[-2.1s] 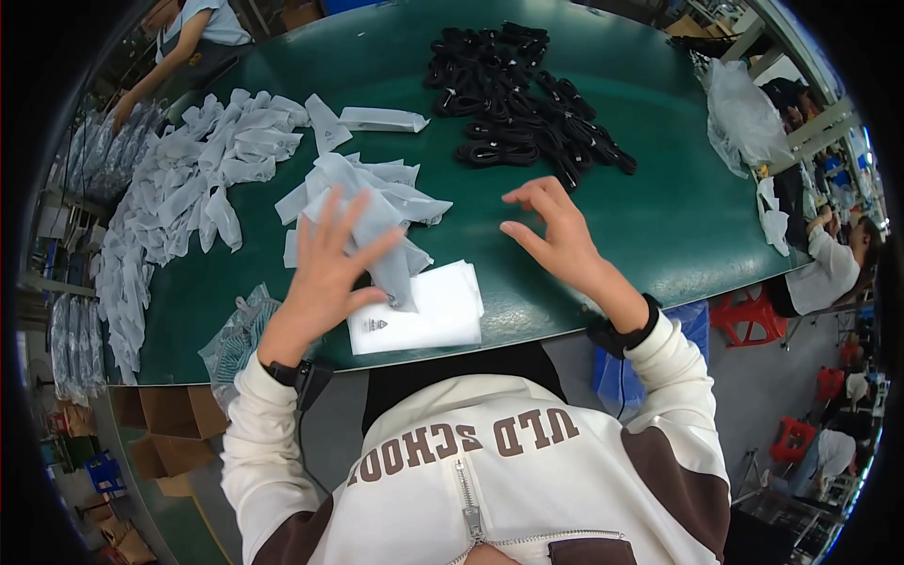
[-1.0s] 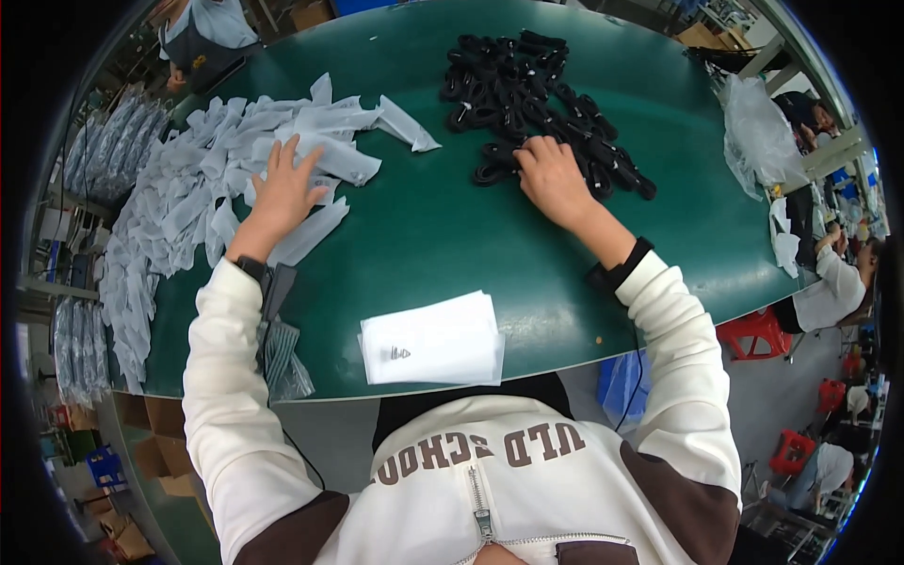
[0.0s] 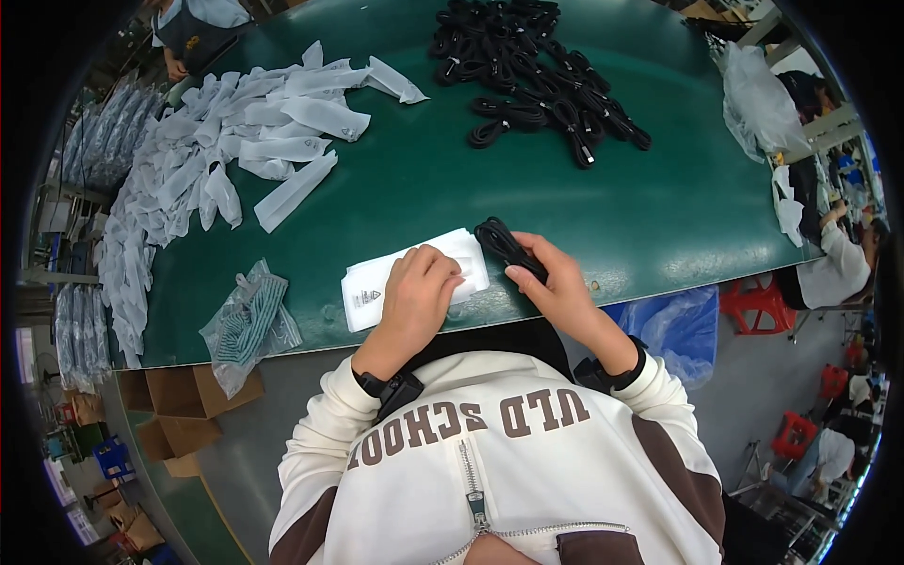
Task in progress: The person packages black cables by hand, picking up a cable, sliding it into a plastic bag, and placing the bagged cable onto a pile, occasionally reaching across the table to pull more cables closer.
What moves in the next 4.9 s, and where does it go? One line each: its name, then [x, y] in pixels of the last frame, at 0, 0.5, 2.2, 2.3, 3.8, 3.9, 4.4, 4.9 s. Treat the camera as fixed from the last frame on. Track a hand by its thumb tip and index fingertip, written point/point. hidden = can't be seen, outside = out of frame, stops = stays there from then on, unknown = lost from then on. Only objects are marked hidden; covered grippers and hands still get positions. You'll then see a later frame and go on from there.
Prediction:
coiled black cable: [510, 250] [492, 282] hidden hidden hidden hidden hidden hidden
coiled black cable: hidden hidden [578, 188] [578, 188] [542, 228] [523, 249] [515, 262] [503, 277]
frosted plastic bag: [412, 280] [432, 282] [339, 189] stops
frosted plastic bag: hidden hidden [418, 277] [418, 277] [317, 224] stops
right hand: [510, 267]/[508, 233] [510, 292]/[500, 270] [552, 262]/[550, 249] [549, 267]/[547, 255] [557, 242]/[558, 216] [541, 260]/[537, 231] [533, 278]/[522, 251] [524, 289]/[511, 265]

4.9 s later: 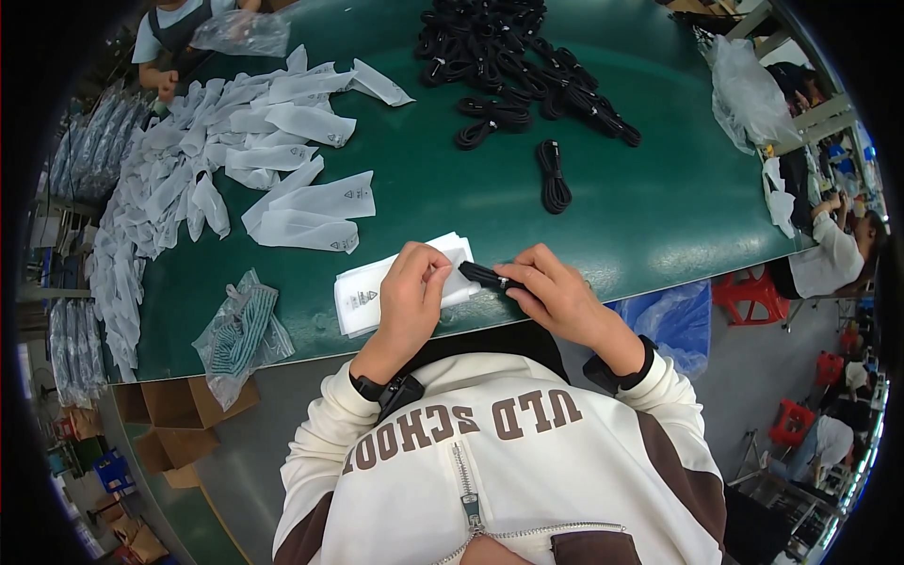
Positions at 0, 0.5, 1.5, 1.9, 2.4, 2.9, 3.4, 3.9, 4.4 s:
coiled black cable: [494, 280] [468, 268] hidden hidden hidden hidden hidden hidden hidden
coiled black cable: [552, 175] [552, 175] [507, 249] [488, 281] [482, 274] hidden hidden hidden hidden
coiled black cable: [494, 112] [494, 112] [494, 112] [494, 112] [494, 112] [494, 112] [512, 121] [511, 255] [501, 285]
frosted plastic bag: [410, 282] [430, 282] [310, 214] stops
frosted plastic bag: hidden hidden [407, 282] [410, 276] [433, 283] [383, 200] [320, 187] stops
left hand: [449, 272]/[444, 269] [440, 255]/[437, 253] [455, 270]/[449, 266] [453, 275]/[449, 272] [449, 265]/[444, 264] [336, 179]/[346, 179] [375, 242]/[365, 224] [453, 274]/[445, 270] [459, 279]/[456, 277]
right hand: [516, 291]/[502, 267] [483, 285]/[469, 253] [543, 255]/[533, 239] [527, 281]/[509, 268] [490, 287]/[479, 266] [475, 182]/[463, 145] [525, 129]/[528, 118] [542, 261]/[537, 246] [514, 297]/[504, 278]

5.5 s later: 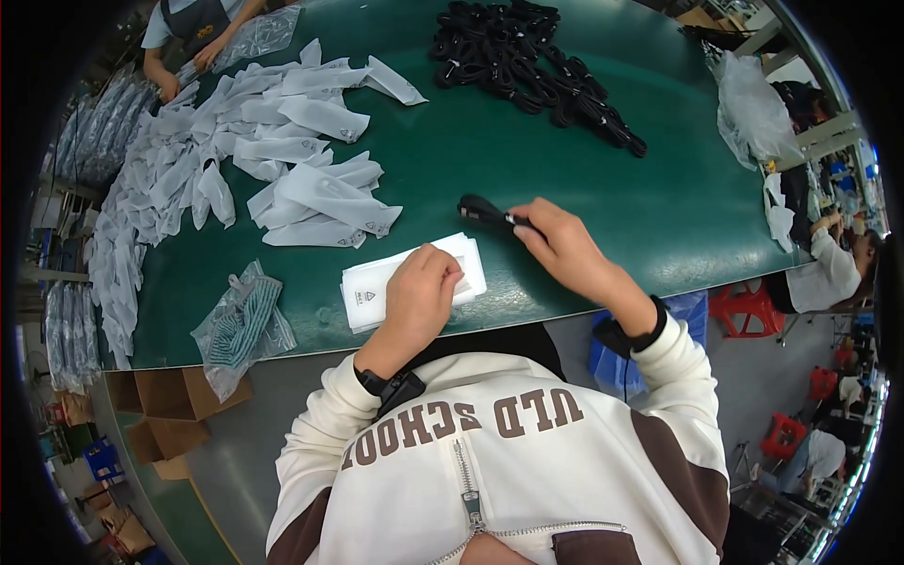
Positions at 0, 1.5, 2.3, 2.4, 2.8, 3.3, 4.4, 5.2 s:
coiled black cable: [494, 216] [462, 225] hidden hidden hidden hidden hidden hidden
coiled black cable: hidden hidden [538, 165] [531, 185] [496, 271] [475, 251] hidden hidden
coiled black cable: hidden hidden hidden [550, 179] [550, 179] [550, 179] [506, 269] [464, 279]
frosted plastic bag: [414, 281] [444, 251] [332, 182] [332, 182] [332, 182] [332, 182] hidden hidden
frosted plastic bag: hidden hidden [414, 280] [414, 280] [417, 280] [433, 267] [322, 184] [322, 184]
frosted plastic bag: hidden hidden hidden hidden hidden hidden [416, 280] [447, 282]
left hand: [457, 275]/[452, 269] [417, 214]/[426, 214] [459, 269]/[454, 263] [457, 269]/[452, 265] [455, 268]/[451, 266] [450, 248]/[444, 247] [452, 272]/[448, 269] [449, 256]/[443, 253]
right hand: [523, 230]/[512, 211] [488, 231]/[480, 198] [557, 183]/[561, 168] [550, 205]/[551, 190] [522, 279]/[515, 259] [495, 271]/[481, 236] [536, 279]/[522, 258] [486, 277]/[471, 254]

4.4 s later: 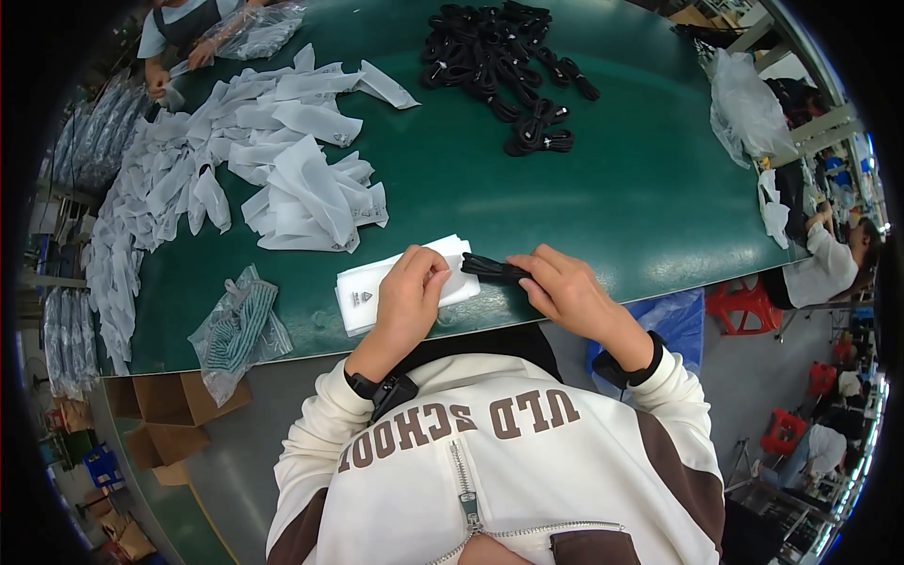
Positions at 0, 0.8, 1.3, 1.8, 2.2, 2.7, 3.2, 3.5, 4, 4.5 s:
coiled black cable: [497, 270] [454, 281] [358, 185] hidden hidden hidden hidden hidden hidden hidden
coiled black cable: hidden hidden hidden hidden hidden [502, 120] [528, 129] [499, 235] [498, 281] [448, 235]
frosted plastic bag: [410, 282] [439, 284] [364, 198] [316, 176] [337, 163] [292, 116] hidden hidden hidden hidden
frosted plastic bag: hidden hidden [410, 280] [410, 280] [410, 280] [410, 280] [410, 280] [405, 288] [409, 285] [428, 269]
left hand: [445, 274]/[441, 272] [441, 259]/[435, 256] [321, 181]/[335, 176] [286, 205]/[277, 184] [347, 238]/[369, 184] [316, 159]/[323, 111] [410, 256]/[408, 237] [454, 272]/[449, 265] [455, 276]/[449, 274] [423, 233]/[417, 230]
right hand: [529, 279]/[514, 259] [478, 278]/[462, 256] [499, 217]/[493, 203] [448, 193]/[440, 150] [511, 152]/[526, 103] [486, 146]/[496, 99] [530, 146]/[526, 124] [512, 249]/[509, 223] [510, 285]/[498, 262] [490, 260]/[478, 229]

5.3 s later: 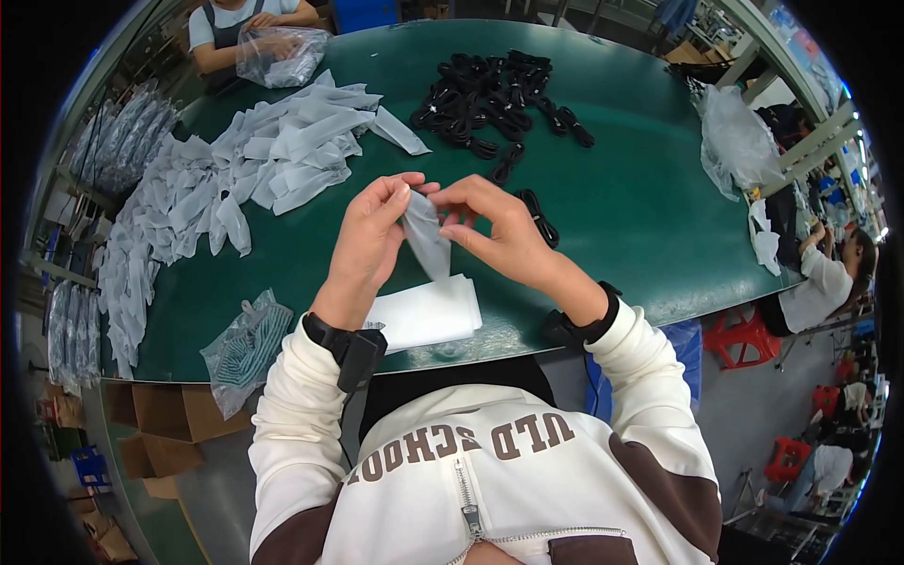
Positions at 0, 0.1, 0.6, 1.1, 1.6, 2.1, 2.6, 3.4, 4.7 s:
coiled black cable: [538, 218] [538, 218] [532, 222] [509, 247] [492, 312] [497, 311] hidden hidden hidden
coiled black cable: [507, 162] [507, 162] [507, 162] [507, 162] [507, 162] [507, 162] [507, 168] [504, 308] hidden
frosted plastic bag: [427, 237] [417, 255] [353, 203] [309, 225] stops
frosted plastic bag: [424, 314] [424, 314] [424, 314] [413, 316] [416, 318] [442, 316] [344, 216] [356, 193] [356, 193]
frosted plastic bag: hidden hidden hidden hidden hidden hidden [416, 317] [418, 317] [332, 205]
left hand: [411, 186]/[423, 184] [408, 184]/[423, 181] [314, 163]/[325, 160] [458, 316]/[454, 302] [453, 314]/[448, 311] [460, 303]/[456, 298] [337, 227]/[328, 215] [451, 310]/[446, 310] [420, 306]/[421, 291]
right hand: [445, 236]/[434, 204] [434, 242]/[428, 214] [506, 200]/[515, 180] [523, 261]/[525, 242] [513, 321]/[507, 301] [489, 314]/[478, 293] [500, 185]/[507, 164] [530, 313]/[527, 300] [425, 122]/[431, 104]

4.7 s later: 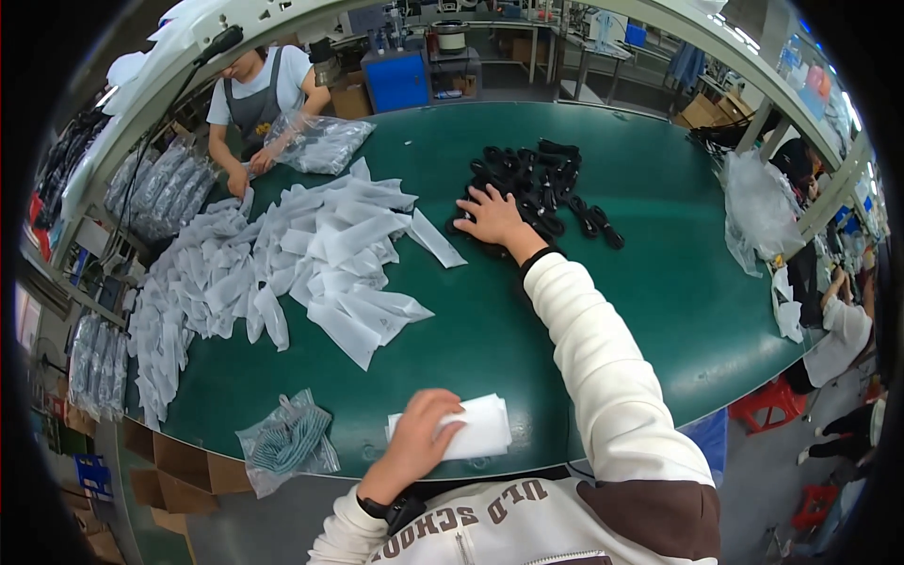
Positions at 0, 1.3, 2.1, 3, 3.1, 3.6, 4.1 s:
bunch of black cables: [501, 209] [545, 297] stops
coiled black cable: hidden [483, 260] [528, 414] [519, 422] [506, 424] hidden hidden
coiled black cable: hidden hidden [572, 333] [572, 333] [572, 333] [572, 318] [537, 406]
frosted plastic bag: [452, 428] [445, 426] [449, 424] [470, 426] [473, 429] [391, 330] [384, 334]
left hand: [452, 417]/[453, 405] [482, 429]/[479, 421] [484, 417]/[481, 417] [485, 414]/[480, 412] [479, 408]/[475, 407] [409, 362]/[401, 349] [483, 423]/[478, 420]
right hand: [457, 221]/[462, 200] [486, 281]/[501, 262] [539, 424]/[534, 405] [515, 431]/[512, 411] [510, 431]/[509, 409] [572, 321]/[581, 302] [570, 406]/[557, 396]

